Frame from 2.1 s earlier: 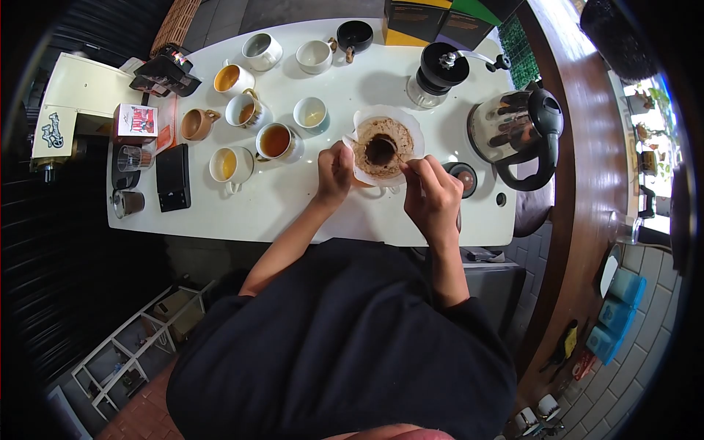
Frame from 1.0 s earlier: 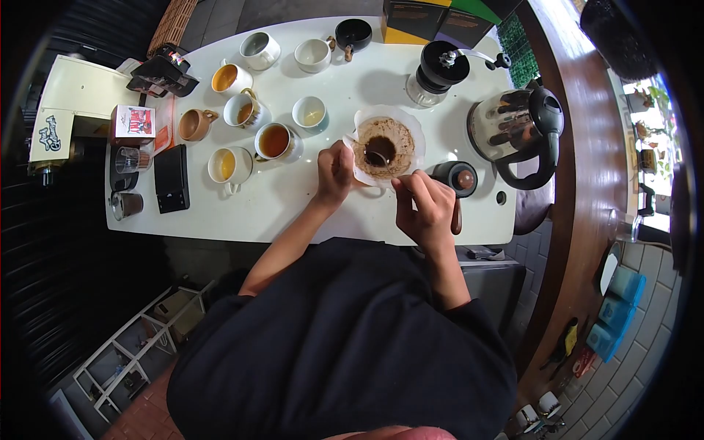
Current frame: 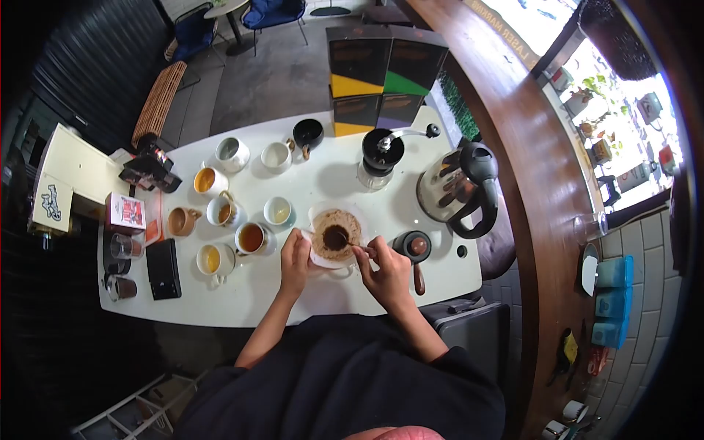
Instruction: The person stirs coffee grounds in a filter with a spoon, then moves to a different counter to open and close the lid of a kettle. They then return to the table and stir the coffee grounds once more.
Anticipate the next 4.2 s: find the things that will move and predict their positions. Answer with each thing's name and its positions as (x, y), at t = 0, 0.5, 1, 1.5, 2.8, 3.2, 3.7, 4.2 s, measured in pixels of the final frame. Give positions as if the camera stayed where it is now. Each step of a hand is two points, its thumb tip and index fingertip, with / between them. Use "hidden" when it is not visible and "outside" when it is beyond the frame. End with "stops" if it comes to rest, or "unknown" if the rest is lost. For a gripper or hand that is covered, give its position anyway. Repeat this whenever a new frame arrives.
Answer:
steel electric kettle with black lid and handle: (458, 186) (458, 186) (458, 186) (458, 186) (459, 185) (457, 181) (500, 185) (531, 335)
left hand: (305, 239)/(307, 245) (303, 240)/(305, 239) (279, 249)/(282, 246) (290, 281)/(291, 280) (304, 274)/(303, 276) (306, 274)/(306, 275) (308, 275)/(308, 276) (317, 290)/(316, 290)
right hand: (355, 249)/(370, 252) (363, 260)/(383, 260) (405, 249)/(410, 260) (494, 208)/(502, 207) (477, 173)/(491, 160) (473, 201)/(474, 205) (516, 218)/(515, 224) (522, 392)/(515, 396)

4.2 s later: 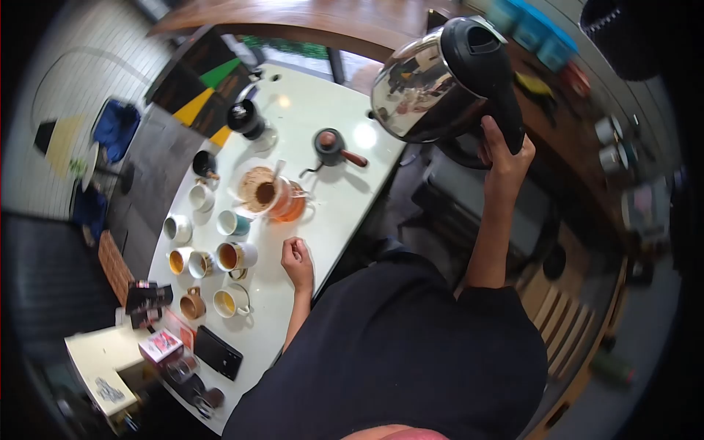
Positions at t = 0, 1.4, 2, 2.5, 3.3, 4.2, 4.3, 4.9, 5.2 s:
steel electric kettle with black lid and handle: (442, 84) (589, 263) (586, 263) (584, 260) (590, 265) (588, 262) (589, 262) (585, 263) (582, 263)
left hand: (300, 241)/(301, 243) (586, 270)/(593, 249) (583, 273)/(589, 252) (583, 270)/(588, 249) (586, 276)/(594, 251) (581, 273)/(589, 247) (581, 273)/(589, 248) (578, 274)/(586, 254) (579, 274)/(585, 254)
right hand: (484, 115)/(488, 127) (587, 281)/(583, 285) (583, 279)/(581, 282) (580, 277)/(579, 280) (595, 271)/(600, 270) (593, 272)/(601, 275) (593, 275)/(602, 278) (586, 284)/(595, 291) (574, 291)/(585, 300)

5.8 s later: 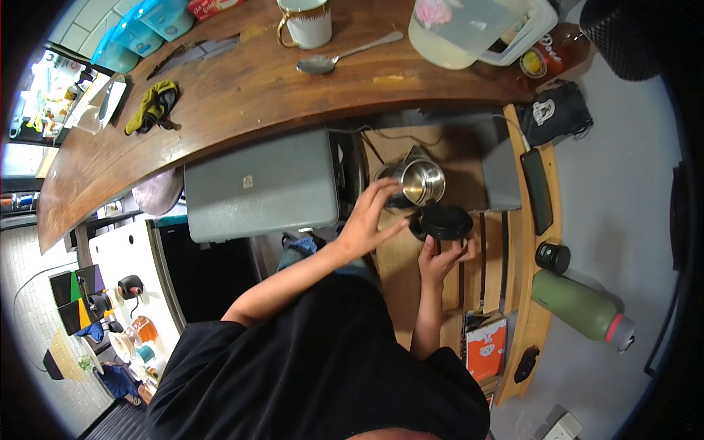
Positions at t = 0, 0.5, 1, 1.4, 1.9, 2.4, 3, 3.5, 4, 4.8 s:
steel electric kettle with black lid and handle: (412, 183) (413, 186) (407, 193) (398, 189) (403, 180) (402, 171) (379, 171) stops
left hand: (404, 223)/(400, 187) (426, 261)/(439, 238) (404, 279)/(412, 260) (362, 263)/(367, 246) (389, 232)/(397, 207) (427, 228)/(442, 192) (420, 233)/(435, 197) (420, 234)/(435, 202) (421, 229)/(435, 198) (419, 234)/(440, 197)
right hand: (427, 236)/(454, 232) (434, 237)/(451, 231) (430, 245)/(449, 236) (432, 237)/(452, 230) (434, 217)/(453, 208) (474, 213)/(491, 203) (530, 180)/(540, 168) (530, 191)/(539, 172) (534, 197)/(538, 176) (463, 214)/(486, 200)

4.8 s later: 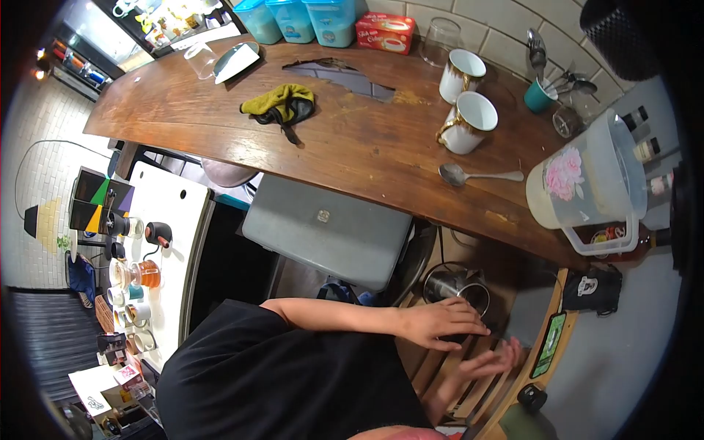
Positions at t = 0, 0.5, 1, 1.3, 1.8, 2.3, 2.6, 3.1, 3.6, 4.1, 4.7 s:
steel electric kettle with black lid and handle: (456, 290) (468, 296) (471, 294) (469, 291) (467, 291) (468, 292) (471, 294) (470, 295) stops
left hand: (458, 350)/(486, 331) (453, 288)/(467, 265) (451, 315)/(471, 275) (451, 310)/(468, 274) (442, 311)/(456, 283) (444, 310)/(458, 285) (444, 308)/(458, 285) (443, 309)/(458, 285) (442, 309)/(457, 286) (441, 312)/(453, 288) (437, 311)/(447, 284)
right hand: (493, 347)/(512, 342) (461, 318)/(494, 324) (461, 311)/(495, 309) (461, 305)/(492, 294) (461, 304)/(491, 293) (461, 305)/(490, 294) (461, 306)/(492, 295) (463, 306)/(492, 298) (461, 318)/(499, 321) (460, 320)/(500, 321) (460, 317)/(502, 314)

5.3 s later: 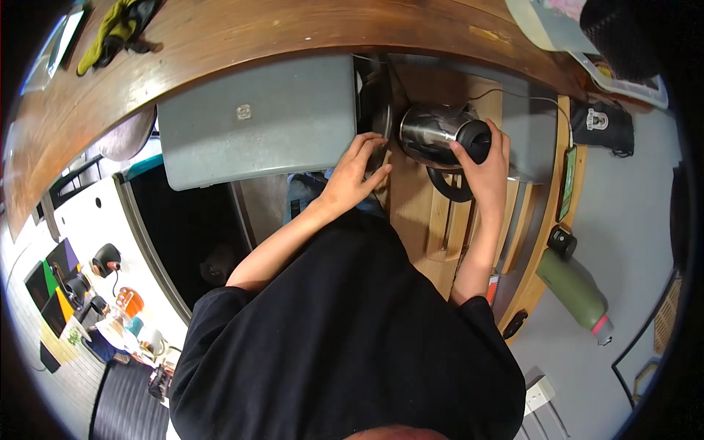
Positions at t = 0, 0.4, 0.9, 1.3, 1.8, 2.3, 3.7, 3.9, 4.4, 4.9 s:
left hand: (387, 168)/(384, 141) (381, 167)/(378, 143) (385, 172)/(384, 151) (400, 177)/(402, 158) (411, 185)/(413, 165) (407, 184)/(410, 166) (392, 165)/(395, 148) (378, 162)/(379, 145) (395, 167)/(395, 152) (397, 172)/(395, 158)
right hand: (454, 144)/(488, 120) (452, 144)/(486, 120) (452, 144)/(488, 121) (455, 143)/(490, 121) (460, 139)/(488, 123) (458, 140)/(486, 124) (490, 166)/(497, 159) (482, 177)/(466, 174) (487, 173)/(467, 186) (500, 187)/(495, 183)

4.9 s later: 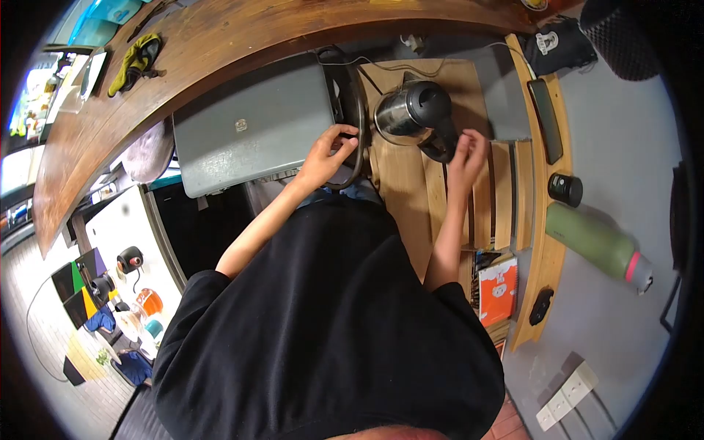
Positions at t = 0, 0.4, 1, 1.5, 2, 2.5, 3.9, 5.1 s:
metal spoon: hidden hidden hidden hidden (120, 319) (120, 319) (120, 333) (119, 333)
left hand: (355, 140)/(356, 132) (316, 164)/(325, 162) (266, 218)/(276, 212) (206, 286)/(216, 286) (172, 320)/(176, 316) (161, 339)/(162, 334) (138, 336)/(142, 333) (139, 333)/(144, 329)
right hand: (463, 135)/(463, 136) (441, 126)/(435, 126) (462, 160)/(466, 150) (233, 301)/(236, 298) (177, 298)/(185, 298) (146, 300)/(153, 302) (121, 329)/(120, 328) (116, 327)/(116, 324)

